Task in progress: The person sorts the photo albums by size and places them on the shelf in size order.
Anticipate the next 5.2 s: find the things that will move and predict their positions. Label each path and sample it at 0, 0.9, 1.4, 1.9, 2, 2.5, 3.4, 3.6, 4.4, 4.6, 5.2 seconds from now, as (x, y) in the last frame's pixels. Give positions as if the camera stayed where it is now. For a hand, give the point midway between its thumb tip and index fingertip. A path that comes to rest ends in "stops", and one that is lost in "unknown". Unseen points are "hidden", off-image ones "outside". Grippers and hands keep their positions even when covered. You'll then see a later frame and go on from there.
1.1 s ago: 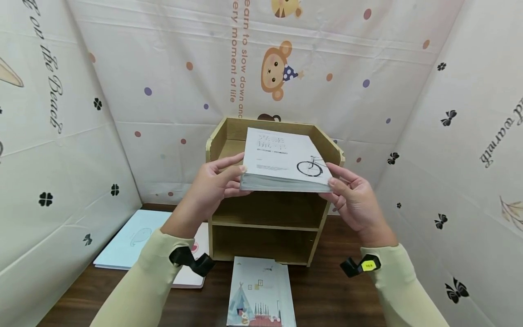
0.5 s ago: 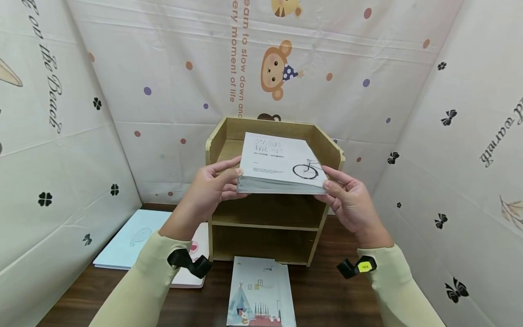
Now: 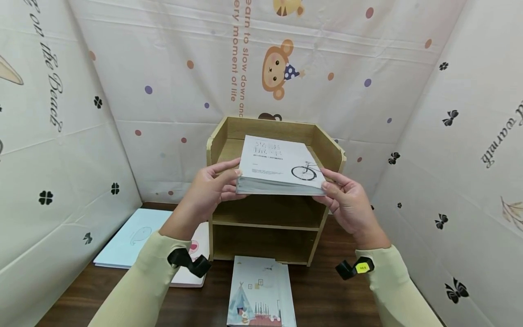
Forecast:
stack of white bicycle-cover albums: (279, 167) (278, 169) (279, 169) (278, 167) (278, 167) (277, 164) (277, 161) (278, 161) (278, 159) stops

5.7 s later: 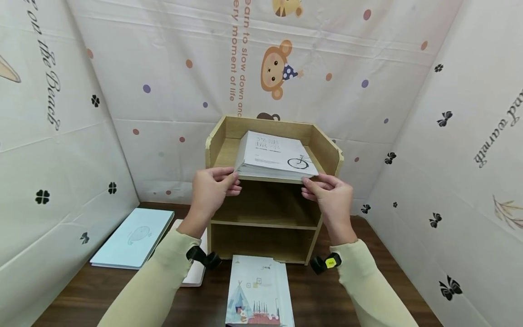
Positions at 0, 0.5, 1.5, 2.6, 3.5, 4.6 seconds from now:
left hand: (238, 172) (231, 175) (221, 220) (202, 249) (184, 260) (168, 259)
right hand: (311, 178) (312, 182) (291, 217) (263, 249) (244, 259) (224, 263)

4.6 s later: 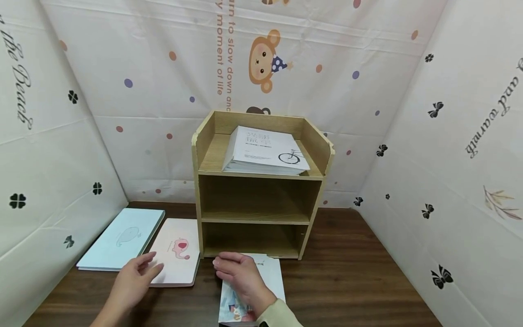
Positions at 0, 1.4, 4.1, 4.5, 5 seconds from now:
right hand: (216, 262) (196, 264) (190, 260) stops

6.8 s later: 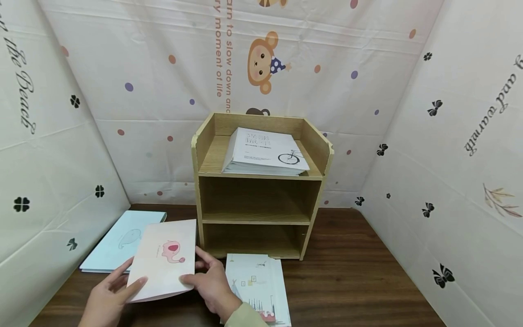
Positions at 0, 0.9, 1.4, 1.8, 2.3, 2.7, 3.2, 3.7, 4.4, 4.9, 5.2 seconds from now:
pink elephant album: (164, 259) (162, 260) (161, 260) (161, 260) (161, 261) (158, 263) (154, 266) (152, 268) (152, 272) (157, 271) (163, 269)
left hand: (138, 268) (133, 270) (132, 271) (132, 272) (129, 273) (127, 275) (119, 278) (114, 279) (114, 283) unknown
right hand: (185, 266) (185, 267) (185, 265) (186, 265) (186, 267) (187, 270) (185, 273) (184, 276) (186, 281) (192, 281) (196, 280)

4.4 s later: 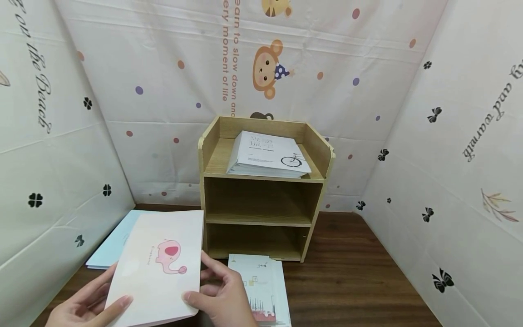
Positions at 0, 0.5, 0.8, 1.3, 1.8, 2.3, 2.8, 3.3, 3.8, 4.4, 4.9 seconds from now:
pink elephant album: (158, 267) (164, 266) (169, 265) (180, 262) (190, 259) (200, 257) (209, 255) (217, 253) (223, 252) (229, 251) (229, 248)
right hand: (190, 277) (196, 276) (200, 275) (210, 271) (221, 269) (231, 268) (239, 267) (247, 267) (253, 266) (260, 265) (258, 262)

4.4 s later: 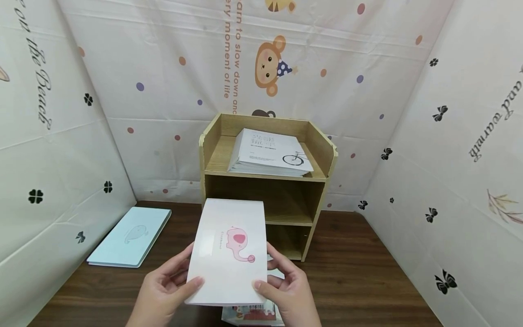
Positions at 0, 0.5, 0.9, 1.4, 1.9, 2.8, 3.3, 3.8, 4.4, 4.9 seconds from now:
pink elephant album: (230, 250) (229, 247) (229, 244) (228, 240) (229, 238) (230, 233) (231, 229) (231, 225) (232, 222) (233, 219)
left hand: (199, 264) (202, 260) (202, 255) (202, 251) (204, 247) (206, 240) (206, 237) (207, 233) (208, 228) (208, 225)
right hand: (260, 265) (258, 262) (256, 258) (255, 253) (256, 250) (256, 245) (256, 241) (257, 236) (257, 233) (257, 228)

